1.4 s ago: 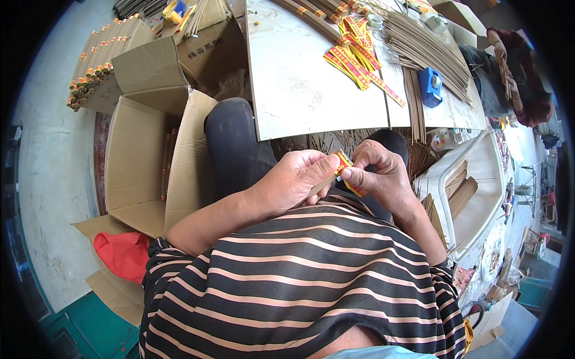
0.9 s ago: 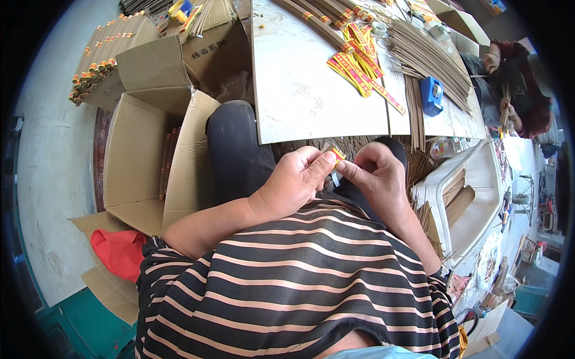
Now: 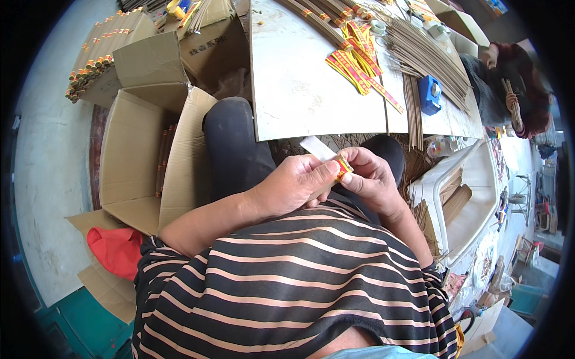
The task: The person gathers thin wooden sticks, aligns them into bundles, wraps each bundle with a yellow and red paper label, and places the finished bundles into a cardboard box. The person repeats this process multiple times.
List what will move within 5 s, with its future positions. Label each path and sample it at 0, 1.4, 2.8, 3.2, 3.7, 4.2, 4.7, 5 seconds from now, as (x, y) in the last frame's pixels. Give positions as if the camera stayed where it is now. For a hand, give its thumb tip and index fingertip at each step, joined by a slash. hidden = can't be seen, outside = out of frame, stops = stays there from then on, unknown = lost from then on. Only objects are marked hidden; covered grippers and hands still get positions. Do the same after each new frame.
bundle of thin wooden sticks: (316, 196) (321, 200) (304, 189) (307, 192) (310, 195) (319, 182) (315, 179) (314, 181)
yellow and red paper label: (342, 168) (347, 190) (333, 159) (337, 166) (343, 167) (341, 165) stops
left hand: (336, 165)/(336, 188) (341, 174)/(350, 188) (322, 152)/(334, 170) (328, 152)/(339, 176) (343, 169)/(344, 184) (343, 161)/(342, 172) (338, 156)/(337, 169) (338, 158)/(337, 171)
right hand: (343, 175)/(334, 162) (351, 181)/(347, 182) (330, 168)/(339, 169) (333, 179)/(333, 153) (338, 185)/(341, 165) (440, 97)/(439, 99) (432, 98)/(432, 100) (431, 106)/(432, 109)

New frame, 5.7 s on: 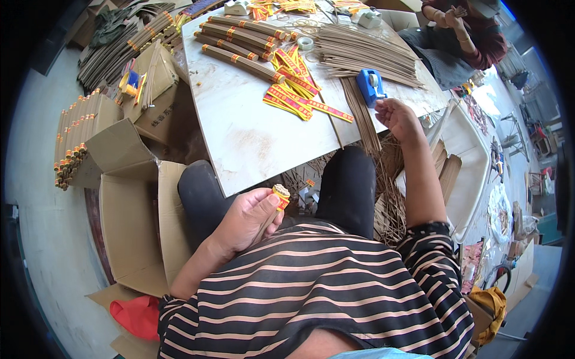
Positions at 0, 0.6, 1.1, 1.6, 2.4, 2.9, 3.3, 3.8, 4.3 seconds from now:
bundle of thin wooden sticks: (264, 226) (244, 248) (243, 252) (248, 248) (243, 240) (245, 236) (244, 239) (156, 163) (213, 119)
yellow and red paper label: (280, 198) (263, 192) (262, 191) (264, 188) (265, 198) (266, 198) (264, 203) (57, 117) (115, 118)
piece of clear tape: (378, 102) (276, 205) (269, 195) hidden hidden hidden hidden hidden hidden
left hand: (276, 195)/(284, 202) (272, 200)/(276, 198) (274, 205)/(274, 197) (274, 201)/(271, 193) (249, 190)/(270, 202) (247, 183)/(274, 204) (247, 190)/(276, 206) (41, 157)/(105, 81) (137, 114)/(168, 85)
right hand: (384, 101)/(382, 102) (282, 210)/(284, 205) (271, 201)/(278, 198) (269, 194)/(281, 192) (267, 208)/(276, 188) (275, 207)/(275, 191) (274, 197)/(266, 186) (302, 162)/(294, 153) (264, 190)/(250, 175)

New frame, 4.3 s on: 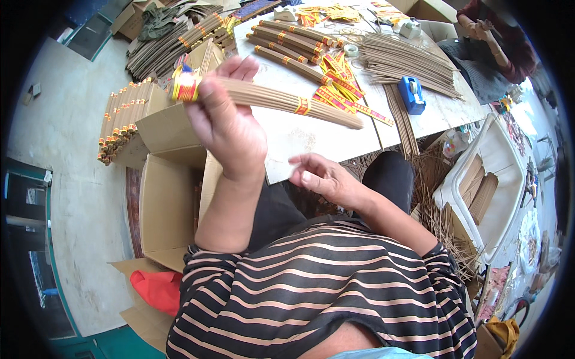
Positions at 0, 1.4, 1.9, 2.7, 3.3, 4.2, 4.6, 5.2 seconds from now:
bundle of thin wooden sticks: (270, 99) (298, 141) (302, 142) (302, 154) (314, 110) (303, 112) (300, 98) (289, 77)
yellow and red paper label: (186, 86) (342, 209) hidden hidden hidden hidden hidden hidden
left hand: (207, 85)/(233, 69) (280, 88)/(273, 87) (274, 84)/(270, 95) (277, 79)/(270, 94) (330, 47)/(314, 31) (287, 26)/(282, 23) (340, 99)/(288, 71) (319, 62)/(306, 59)
right hand: (306, 173)/(295, 161) (300, 169)/(313, 166) (307, 163)/(320, 157) (290, 170)/(302, 165) (295, 124)/(297, 116) (289, 124)/(294, 121) (289, 126)/(289, 109) (283, 123)/(285, 103)

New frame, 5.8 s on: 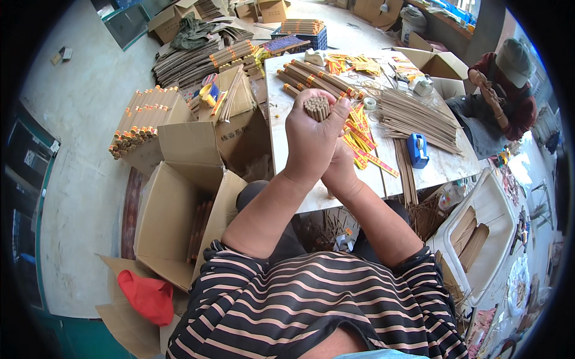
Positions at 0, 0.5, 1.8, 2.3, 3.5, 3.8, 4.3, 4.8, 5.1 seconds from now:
bundle of thin wooden sticks: (319, 115) (314, 117) (343, 192) (308, 257) (311, 228) (311, 227) (308, 238) (309, 242) (308, 243)
yellow and red paper label: (380, 164) (380, 164) (380, 164) (380, 164) (371, 157) (372, 154) (331, 209) (323, 213) (323, 211)
left hand: (346, 102)/(334, 105) (340, 108)/(327, 105) (348, 204)/(350, 175) (346, 242)/(350, 236) (324, 205)/(331, 222) (325, 204)/(330, 222) (325, 207)/(332, 221) (321, 212)/(331, 219) (320, 210)/(331, 224)
right hand: (304, 153)/(311, 134) (301, 149)/(310, 133) (357, 185)/(351, 174) (343, 217)/(341, 218) (376, 162)/(379, 156) (377, 159)/(379, 155) (340, 214)/(341, 219) (328, 219)/(334, 225) (327, 221)/(334, 225)

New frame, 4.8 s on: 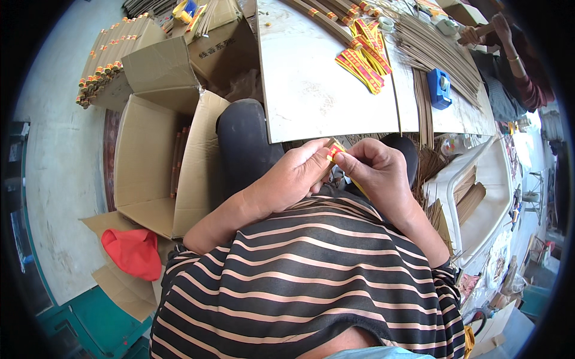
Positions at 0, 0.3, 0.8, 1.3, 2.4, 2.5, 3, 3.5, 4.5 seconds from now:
bundle of thin wooden sticks: (311, 186) (310, 188) (312, 188) (317, 184) (336, 181) (340, 182) (336, 193) (334, 195) (322, 198)
yellow and red paper label: (336, 153) (339, 151) (340, 152) (342, 158) (353, 156) (355, 160) (358, 169) (352, 178) (358, 182)
left hand: (330, 148)/(340, 155) (330, 147)/(341, 163) (333, 147)/(341, 168) (332, 147)/(340, 169) (346, 160)/(342, 141) (348, 163)/(345, 142) (355, 165)/(338, 131) (353, 166)/(342, 140) (349, 159)/(361, 148)
right hand: (338, 158)/(344, 165) (337, 160)/(344, 166) (337, 162)/(343, 169) (340, 164)/(352, 166) (349, 168)/(347, 170) (351, 170)/(346, 169) (355, 182)/(342, 167) (354, 177)/(348, 167) (362, 199)/(356, 181)

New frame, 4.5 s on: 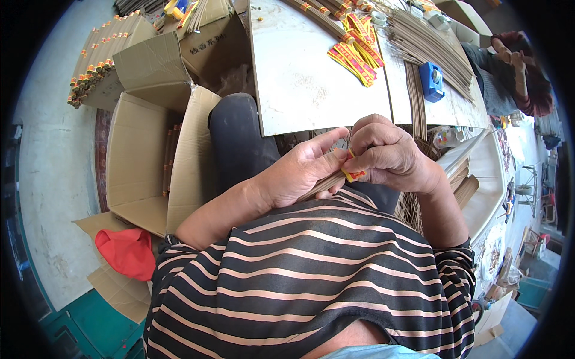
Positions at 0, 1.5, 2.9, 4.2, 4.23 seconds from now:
bundle of thin wooden sticks: (317, 188) (312, 180) (322, 172) stops
yellow and red paper label: (353, 171) (338, 152) (348, 149) stops
left hand: (343, 148)/(355, 138) (326, 133)/(344, 151) (351, 149)/(350, 160) (345, 145)/(343, 155) (345, 145)/(344, 155)
right hand: (358, 188)/(351, 170) (337, 155)/(339, 141) (440, 83)/(438, 87) (439, 104)/(440, 105) (438, 104)/(439, 106)

